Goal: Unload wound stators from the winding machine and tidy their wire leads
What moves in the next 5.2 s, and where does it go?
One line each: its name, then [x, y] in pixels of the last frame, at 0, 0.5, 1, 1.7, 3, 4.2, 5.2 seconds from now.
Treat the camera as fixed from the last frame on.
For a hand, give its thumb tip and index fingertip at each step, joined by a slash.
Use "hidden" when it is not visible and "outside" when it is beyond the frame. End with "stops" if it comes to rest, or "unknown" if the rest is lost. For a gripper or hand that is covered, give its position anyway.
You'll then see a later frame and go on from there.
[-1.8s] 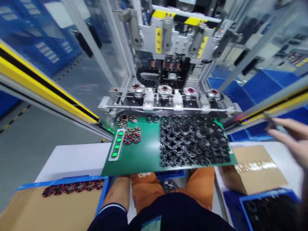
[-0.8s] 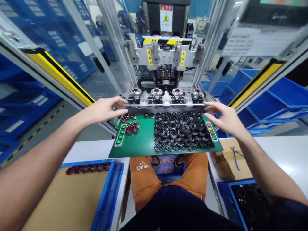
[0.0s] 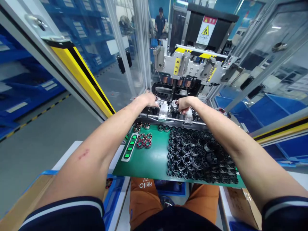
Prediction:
copper-wound stator: [157, 101] [155, 105] [139, 150] hidden hidden [140, 150] [140, 150]
copper-wound stator: [176, 104] [175, 102] [149, 150] stops
red-wire wound stator: [201, 107] [201, 107] [201, 107] [202, 107] [146, 148] [138, 158] [138, 158]
red-wire wound stator: [221, 111] [221, 111] [221, 111] [223, 111] [207, 182] [146, 159] [146, 159]
unwound black and steel stator core: hidden hidden hidden hidden hidden [186, 163] [203, 197]
unwound black and steel stator core: hidden hidden hidden hidden hidden [200, 165] [231, 192]
left hand: [160, 107]/[154, 102] [153, 112]/[149, 111] [139, 156]/[138, 155] [207, 111]/[205, 106] [157, 157]/[147, 157] [189, 169]/[188, 161] [210, 211]/[201, 193]
right hand: [179, 114]/[180, 111] [171, 110]/[172, 112] [149, 157]/[151, 155] [222, 112]/[224, 109] [219, 197]/[216, 197] [200, 170]/[200, 160] [232, 206]/[237, 192]

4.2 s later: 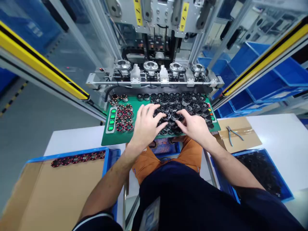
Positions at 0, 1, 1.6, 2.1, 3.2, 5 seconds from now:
unwound black and steel stator core: [163, 117] [172, 125] [145, 130] [145, 134] [148, 132] [178, 67]
unwound black and steel stator core: [177, 117] [195, 121] [226, 121] hidden [220, 124] [199, 67]
left hand: [166, 122]/[165, 116] [175, 136]/[167, 127] [149, 132]/[145, 125] [148, 134]/[142, 129] [150, 135]/[146, 130] [178, 73]/[176, 66]
right hand: [177, 121]/[177, 114] [195, 131]/[200, 122] [219, 123]/[227, 119] unknown

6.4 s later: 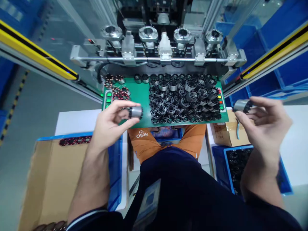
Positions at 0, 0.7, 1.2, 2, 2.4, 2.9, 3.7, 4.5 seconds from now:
unwound black and steel stator core: [136, 112] [140, 121] [133, 113] [118, 95] [89, 0] [105, 20] [107, 21] [110, 28]
unwound black and steel stator core: [243, 107] [229, 117] [237, 116] [252, 93] [160, 11] [148, 24] [149, 26] [143, 30]
left hand: [141, 119]/[136, 105] [145, 123]/[139, 116] unknown
right hand: [230, 115]/[250, 97] [226, 118]/[232, 115] [234, 117]/[240, 114] [243, 97]/[257, 87] [159, 20]/outside [147, 33]/[145, 18] [147, 36]/[144, 21] [139, 43]/[140, 21]

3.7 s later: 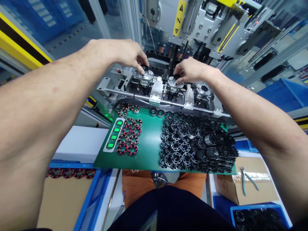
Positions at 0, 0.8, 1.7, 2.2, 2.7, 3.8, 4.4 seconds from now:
red-wire wound stator: [132, 150] [132, 150] [132, 150] [132, 150] [132, 149] [172, 220] [191, 209]
unwound black and steel stator core: [145, 69] [147, 75] [148, 77] [147, 76] [147, 76] [147, 76] hidden
left hand: [143, 71]/[139, 66] [148, 85]/[150, 71] [146, 82]/[150, 73] [144, 98]/[139, 71] [140, 161]/[135, 158] outside/[171, 229] [183, 228]/outside
right hand: [174, 85]/[175, 75] [169, 92]/[173, 75] [216, 89]/[220, 74] [256, 128]/[261, 108] [244, 164]/[242, 154] [243, 200]/[247, 186] [193, 225]/[196, 199]

